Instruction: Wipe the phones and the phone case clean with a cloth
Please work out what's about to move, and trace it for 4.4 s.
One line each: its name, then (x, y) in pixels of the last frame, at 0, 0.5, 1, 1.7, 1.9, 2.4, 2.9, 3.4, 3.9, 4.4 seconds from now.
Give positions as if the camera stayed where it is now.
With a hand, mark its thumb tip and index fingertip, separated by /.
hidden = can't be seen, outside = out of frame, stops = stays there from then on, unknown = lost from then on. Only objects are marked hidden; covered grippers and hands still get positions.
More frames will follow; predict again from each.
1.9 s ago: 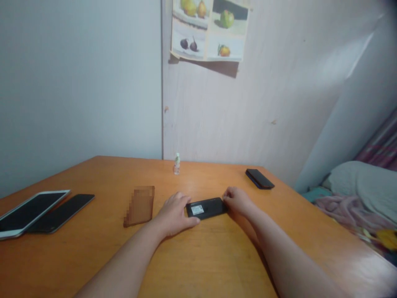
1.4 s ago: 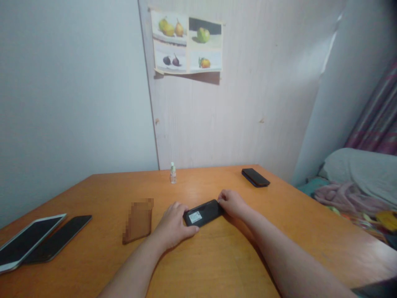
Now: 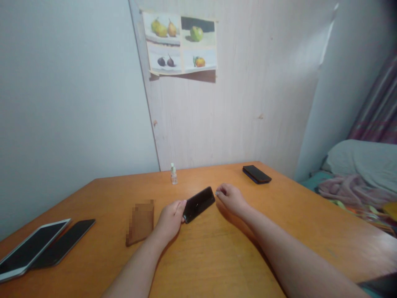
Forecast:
small light gray cloth: (218, 194) (217, 195) (215, 200) (218, 192) (219, 189) (214, 198) (209, 200) (194, 201) (195, 198) (209, 192)
left hand: (187, 202)/(185, 216) (188, 201)/(187, 218) (194, 205)/(192, 208) (191, 206)/(190, 206) (193, 209)/(191, 204) (195, 212)/(194, 207) (194, 212)/(194, 209) (197, 211)/(196, 206) (199, 211)/(198, 204) (196, 210)/(194, 205)
right hand: (219, 193)/(219, 196) (218, 195)/(216, 191) (215, 200)/(213, 195) (215, 193)/(217, 197) (216, 190)/(216, 193) (214, 199)/(213, 200) (210, 201)/(206, 203) (199, 218)/(191, 208) (196, 216)/(192, 200) (202, 212)/(205, 195)

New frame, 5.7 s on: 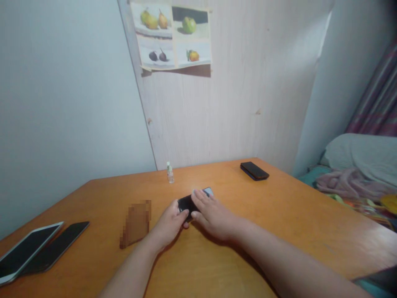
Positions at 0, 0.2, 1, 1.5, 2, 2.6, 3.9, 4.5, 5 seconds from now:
small light gray cloth: (195, 194) (186, 196) (193, 199) (197, 198) (206, 193) (189, 196) hidden (193, 201) (195, 199)
right hand: (192, 215)/(191, 196) (187, 221)/(183, 200) (192, 222)/(192, 201) (192, 223)/(194, 201) (197, 210)/(203, 193) (185, 226)/(186, 199) (197, 206)/(204, 190) (190, 234)/(191, 202) (195, 226)/(192, 203)

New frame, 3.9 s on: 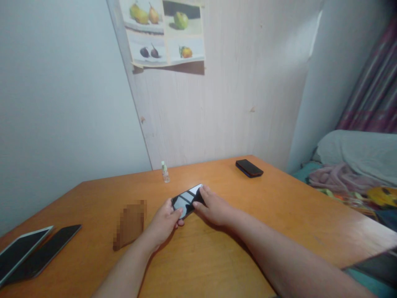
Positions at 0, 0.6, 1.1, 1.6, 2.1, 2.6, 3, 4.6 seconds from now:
black smartphone with white sticker: (188, 201) (187, 200) (185, 201) (184, 201) (186, 201) (189, 199) (188, 197) (222, 199)
small light gray cloth: hidden (188, 200) (191, 198) (198, 195) (200, 194) (209, 194) (208, 198) (219, 185)
left hand: (186, 208)/(183, 206) (183, 206)/(181, 204) (181, 206)/(180, 204) (181, 205)/(180, 204) (183, 207)/(181, 204) (183, 208)/(182, 208) (180, 207)/(183, 203) (157, 232)/(141, 229)
right hand: (193, 206)/(200, 189) (186, 233)/(187, 202) (190, 226)/(188, 202) (194, 215)/(195, 196) (201, 204)/(196, 193) (211, 191)/(209, 193) (204, 189)/(207, 196) (217, 174)/(218, 179)

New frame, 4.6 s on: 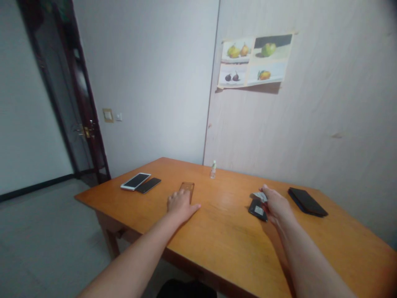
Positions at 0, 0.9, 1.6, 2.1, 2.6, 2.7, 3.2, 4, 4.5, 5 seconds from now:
black smartphone with white sticker: (259, 209) (264, 216) stops
translucent brownish phone case: (185, 194) (218, 226) (226, 249) (230, 256) (232, 264) (233, 258) (239, 261) (233, 273) (224, 263) (202, 248)
small light gray cloth: (261, 196) hidden (235, 275) (252, 260) (265, 261) (239, 281) outside (272, 287) (247, 282) (250, 292)
left hand: (199, 205)/(190, 197) (211, 255)/(216, 251) (210, 281)/(213, 284) (210, 284)/(213, 289) (212, 286)/(213, 293) (212, 280)/(212, 290) (219, 285)/(219, 292) (212, 273)/(211, 279) (219, 277)/(208, 251) (213, 268)/(218, 263)

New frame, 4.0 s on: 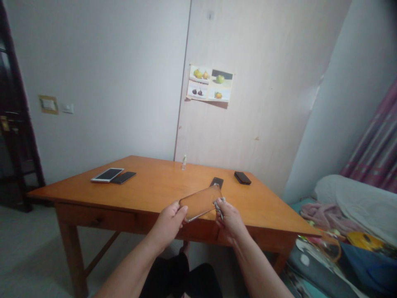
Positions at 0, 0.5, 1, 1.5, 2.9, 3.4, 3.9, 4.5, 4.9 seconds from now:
translucent brownish phone case: (200, 204) (196, 202) (182, 199) (191, 203) (187, 199) (191, 198) (205, 189) (207, 187) (209, 194)
small light gray cloth: (219, 207) (208, 213) (209, 217) (205, 215) (218, 210) (206, 215) (209, 223) (215, 209) (214, 211)
left hand: (189, 205)/(188, 213) (193, 205)/(186, 202) (190, 204)/(192, 208) (199, 213)/(201, 219) (194, 212)/(194, 217) (196, 210)/(195, 214) (200, 209)/(198, 218) (193, 205)/(191, 215) (197, 210)/(194, 219)
right hand: (219, 197)/(219, 205) (212, 205)/(208, 210) (210, 208)/(207, 214) (204, 210)/(204, 217) (220, 202)/(217, 208) (208, 211)/(207, 216) (208, 209)/(208, 217) (212, 210)/(211, 207) (210, 205)/(210, 212)

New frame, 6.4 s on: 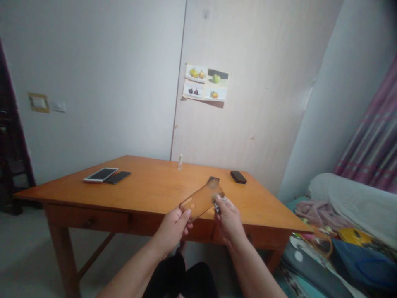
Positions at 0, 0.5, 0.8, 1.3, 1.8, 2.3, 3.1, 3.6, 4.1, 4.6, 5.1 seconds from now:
translucent brownish phone case: (202, 201) (203, 201) (201, 200) (200, 202) (198, 204) (190, 197) (181, 195) stops
small light gray cloth: (216, 203) (205, 211) (221, 199) (221, 202) (219, 206) (220, 203) (211, 201) (194, 188) (181, 198) (180, 197) (181, 192)
left hand: (193, 209)/(192, 219) (194, 209)/(193, 217) (192, 208)/(191, 218) (191, 210)/(190, 219) (188, 212)/(185, 221) (181, 206)/(179, 214) (184, 196)/(177, 197) (180, 205)/(173, 189) stops
right hand: (215, 197)/(214, 203) (208, 202)/(207, 210) (219, 194)/(220, 202) (219, 195)/(219, 203) (219, 199)/(218, 205) (223, 202)/(221, 204) (210, 197)/(211, 200) (193, 189)/(191, 190) (181, 197)/(178, 200) (180, 200)/(177, 197) (183, 199)/(181, 195)

